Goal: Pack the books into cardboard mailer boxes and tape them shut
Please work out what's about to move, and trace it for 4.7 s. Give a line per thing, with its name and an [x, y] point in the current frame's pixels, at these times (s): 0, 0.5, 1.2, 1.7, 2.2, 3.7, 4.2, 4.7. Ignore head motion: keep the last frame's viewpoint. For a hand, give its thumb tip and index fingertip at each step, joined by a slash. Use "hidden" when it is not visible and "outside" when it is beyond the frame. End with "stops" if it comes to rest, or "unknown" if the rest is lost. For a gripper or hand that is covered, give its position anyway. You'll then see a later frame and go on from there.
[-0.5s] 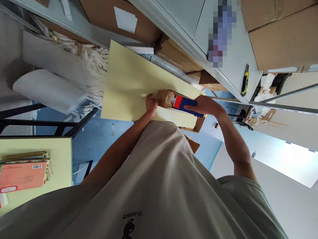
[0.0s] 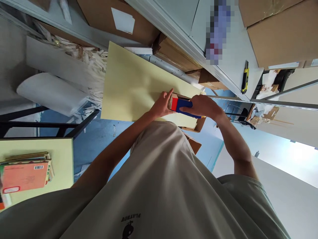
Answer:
blue and orange tape dispenser: [184, 106] [185, 108] [191, 108] [186, 107] [190, 108] [194, 104] [195, 111] [177, 116]
brown cardboard mailer box: [179, 103] [179, 104] [179, 106] [180, 106] [178, 105] [174, 106] [171, 107] [159, 94]
right hand: [178, 109]/[191, 110] [180, 111]/[191, 110] [185, 112]/[195, 110] [181, 111]/[189, 104] [185, 113]/[188, 107] [196, 102]/[191, 108] [198, 112]/[190, 113] [176, 119]/[175, 114]

